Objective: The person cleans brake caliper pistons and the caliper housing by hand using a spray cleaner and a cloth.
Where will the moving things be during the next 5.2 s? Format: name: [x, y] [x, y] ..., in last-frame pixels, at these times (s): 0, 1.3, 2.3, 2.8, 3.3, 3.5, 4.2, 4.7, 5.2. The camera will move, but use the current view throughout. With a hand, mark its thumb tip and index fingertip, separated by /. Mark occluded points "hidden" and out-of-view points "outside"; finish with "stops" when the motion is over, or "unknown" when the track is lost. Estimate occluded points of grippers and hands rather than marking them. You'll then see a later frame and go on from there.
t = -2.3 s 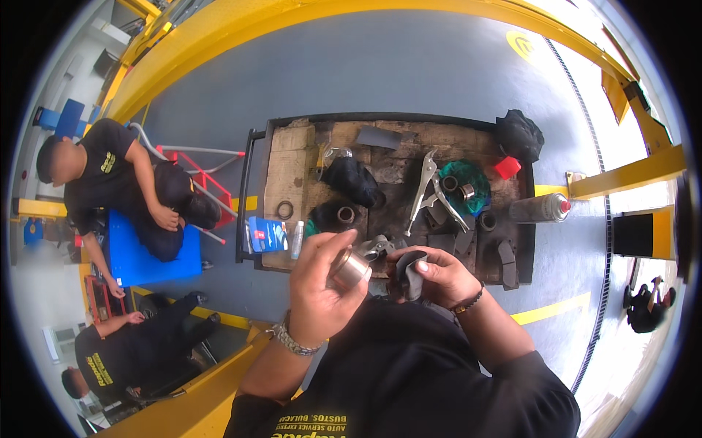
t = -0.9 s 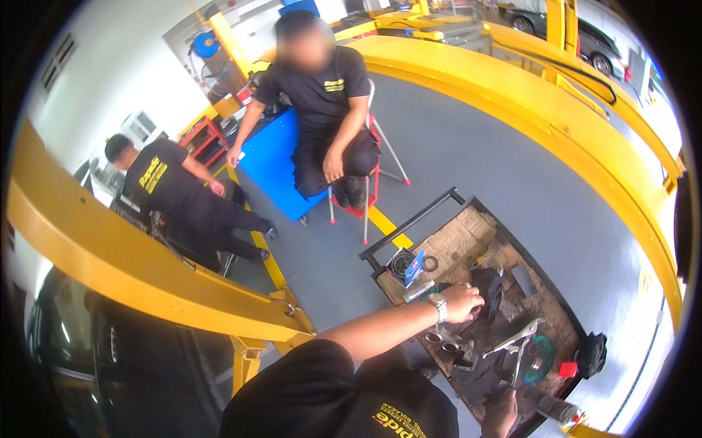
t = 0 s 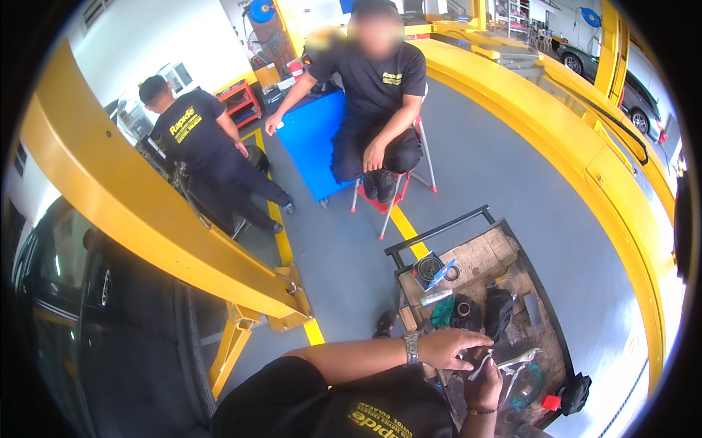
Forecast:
steel caliper piston: [480, 355] [516, 383] [508, 400] [514, 397] [505, 405] [506, 398] [512, 410] [515, 411] [517, 418]
dark gray abrasive cloth: [478, 369] [500, 397] [512, 415] [508, 402] [497, 418] [497, 418] [497, 420] [508, 414] [499, 426]
left hand: [471, 365]/[490, 343] [505, 380]/[523, 381] [496, 413]/[522, 401] [501, 391]/[521, 393] [498, 400]/[519, 404] [499, 388]/[513, 393] [501, 404]/[521, 412] [505, 403]/[528, 409] [502, 430]/[533, 418]
right hand: [494, 359]/[479, 347] [517, 389]/[509, 369] [524, 413]/[514, 391] [512, 403]/[513, 382] [509, 418]/[507, 393] [496, 401]/[500, 384] [512, 419]/[510, 392] [510, 412]/[518, 395] [523, 418]/[512, 392]

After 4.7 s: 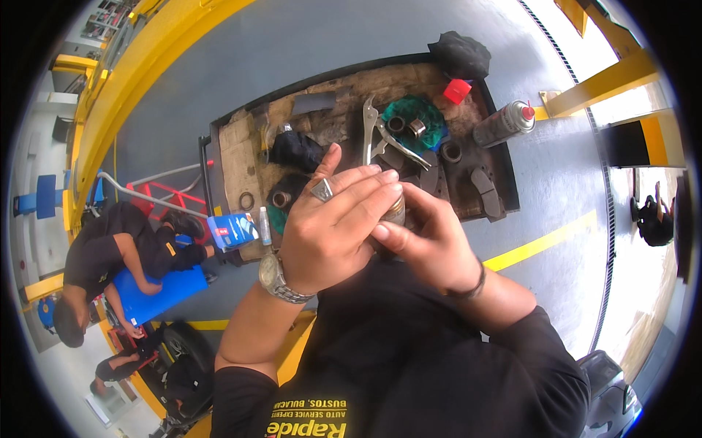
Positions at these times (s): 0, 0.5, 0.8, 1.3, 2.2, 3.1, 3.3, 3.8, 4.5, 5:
steel caliper piston: [393, 208] [388, 229] [374, 219] [363, 203] [392, 209] [385, 197] [385, 180] [388, 204] [399, 168] [416, 172]
dark gray abrasive cloth: [391, 222] [425, 221] [406, 210] [387, 217] [408, 235] [401, 228] [400, 231] [400, 239] [393, 201] [416, 184]
left hand: [374, 219]/[395, 188] [404, 255]/[402, 198] [392, 248]/[382, 194] [375, 214]/[375, 171] [391, 215]/[401, 182] [384, 201]/[400, 161] [366, 190]/[390, 158] [386, 208]/[406, 175] [389, 181]/[412, 150] [401, 188]/[420, 155]
right hand: [382, 226]/[368, 193] [432, 175]/[372, 191] [416, 163]/[378, 175] [400, 177]/[356, 185] [403, 214]/[361, 186] [404, 200]/[362, 183] [372, 204]/[367, 176] [399, 202]/[359, 185] [396, 177]/[379, 159] [398, 188]/[366, 166]

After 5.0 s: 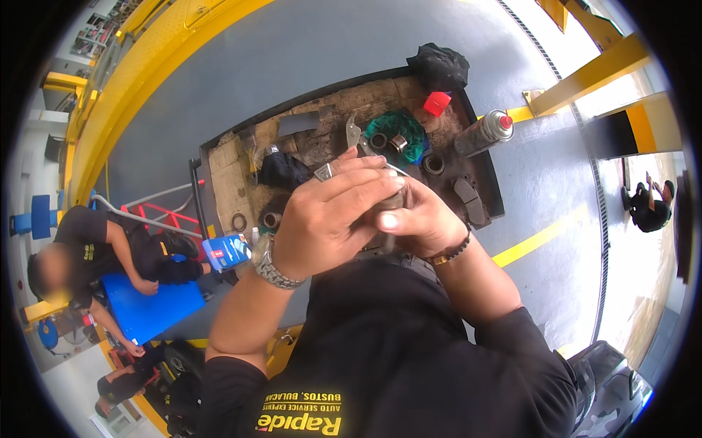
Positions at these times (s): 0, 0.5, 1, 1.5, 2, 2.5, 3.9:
steel caliper piston: [392, 197] [364, 218] [366, 222] [385, 210] [366, 250] [360, 239] [365, 247]
dark gray abrasive cloth: [393, 208] [390, 239] [367, 254] [383, 226] [408, 228] [399, 238] [372, 258]
left hand: [380, 212]/[394, 182] [373, 236]/[371, 196] [352, 227]/[370, 204] [362, 224]/[385, 201] [381, 265]/[365, 238] [376, 251]/[362, 218] [347, 264]/[355, 250]
right hand: [375, 214]/[346, 193] [409, 214]/[352, 208] [376, 227]/[343, 201] [368, 235]/[356, 197] [433, 188]/[372, 205] [418, 202]/[368, 204] [353, 282]/[328, 255]

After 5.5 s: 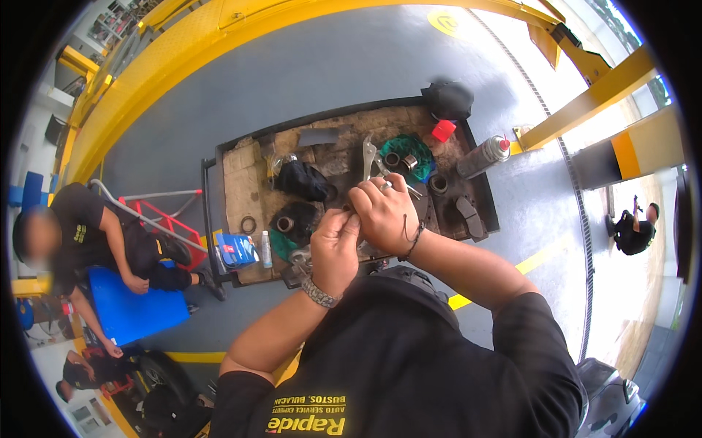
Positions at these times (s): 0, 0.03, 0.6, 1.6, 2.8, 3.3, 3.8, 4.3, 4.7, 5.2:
steel caliper piston: hidden hidden hidden hidden [380, 183] [395, 190] [398, 186] [401, 192] [404, 192] [395, 195]
dark gray abrasive cloth: hidden hidden [354, 213] hidden hidden hidden [384, 238] stops
aerosol spray can with red nozzle: [484, 157] [484, 157] [484, 157] hidden [449, 211] [422, 230] [435, 227] [438, 226] [455, 233] [435, 241]
left hand: [358, 220]/[362, 218] [358, 221]/[361, 219] [359, 224]/[361, 222] [375, 192]/[369, 193] [371, 169]/[386, 173] [385, 172]/[403, 180] [405, 191]/[402, 176] [405, 203]/[405, 182] [412, 207]/[404, 176] [404, 198]/[402, 175]
right hand: [358, 215]/[356, 200] [358, 218]/[355, 201] [363, 231]/[362, 212] [376, 193]/[367, 182] [439, 231]/[442, 190] [413, 249]/[414, 212] [422, 245]/[428, 208] [425, 246]/[429, 207] [441, 254]/[446, 217] [421, 264]/[425, 226]

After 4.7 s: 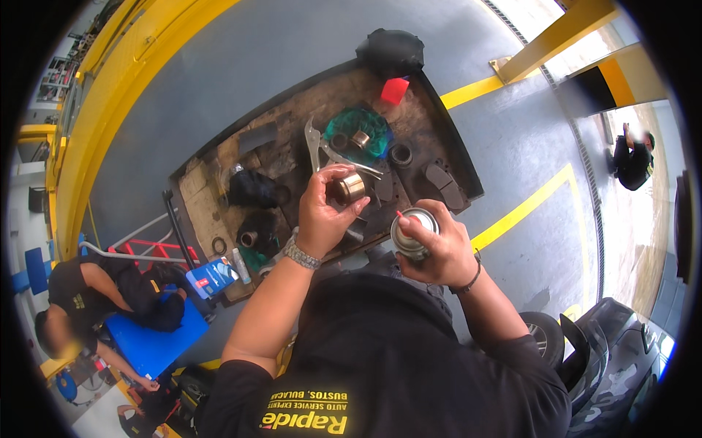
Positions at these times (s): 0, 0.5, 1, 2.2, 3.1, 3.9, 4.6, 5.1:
steel caliper piston: [350, 187] [334, 198] [319, 190] [309, 197] [258, 177] [235, 217] hidden hidden
steel caliper piston: [248, 239] [248, 239] [248, 239] [248, 239] [248, 239] [248, 239] [287, 202] [337, 176]
aerosol spray can with red nozzle: [415, 232] [391, 249] [362, 235] [360, 240] [396, 232] [405, 230] [367, 228] [379, 224]
left hand: [365, 200]/[345, 168] [348, 196]/[336, 174] [327, 196]/[318, 173] [322, 203]/[318, 185] [261, 183]/[243, 174] [243, 218]/[228, 208] [284, 214]/[279, 192] [331, 177]/[337, 157]
right hand: [405, 253]/[397, 219] [382, 269]/[369, 239] [361, 254]/[343, 224] [365, 258]/[347, 231] [392, 251]/[384, 212] [395, 247]/[385, 207] [362, 252]/[346, 216] [376, 243]/[372, 208]

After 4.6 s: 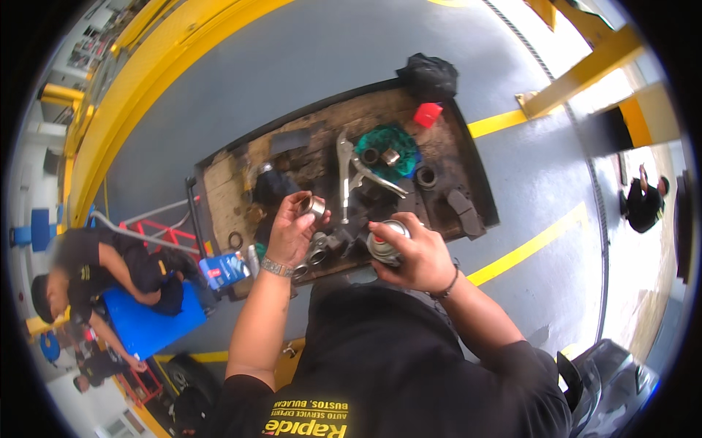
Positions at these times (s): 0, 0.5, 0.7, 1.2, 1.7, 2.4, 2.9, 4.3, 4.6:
steel caliper piston: [314, 207] [365, 188] [368, 191] [361, 189] [300, 195] [250, 241] [260, 244] hidden hidden
dark gray abrasive cloth: [368, 244] [368, 244] [368, 244] [368, 244] [368, 244] [368, 244] [368, 244] [408, 247] [405, 235]
aerosol spray can with red nozzle: [387, 242] [399, 240] [400, 242] [404, 242] [445, 231] [478, 147] [473, 153] stops
left hand: [310, 218]/[308, 196] [359, 189]/[367, 171] [361, 193]/[368, 169] [348, 177]/[359, 173] [304, 206]/[300, 185] [262, 238]/[249, 238] [272, 247]/[261, 248] [285, 243]/[285, 243] [286, 237]/[285, 226]
right hand: [382, 264]/[373, 227] [396, 257]/[398, 222] [400, 260]/[400, 225] [403, 262]/[398, 226] [432, 242]/[451, 208] [474, 145]/[502, 114] [471, 157]/[504, 125] [424, 240]/[416, 235] [418, 246]/[415, 239]

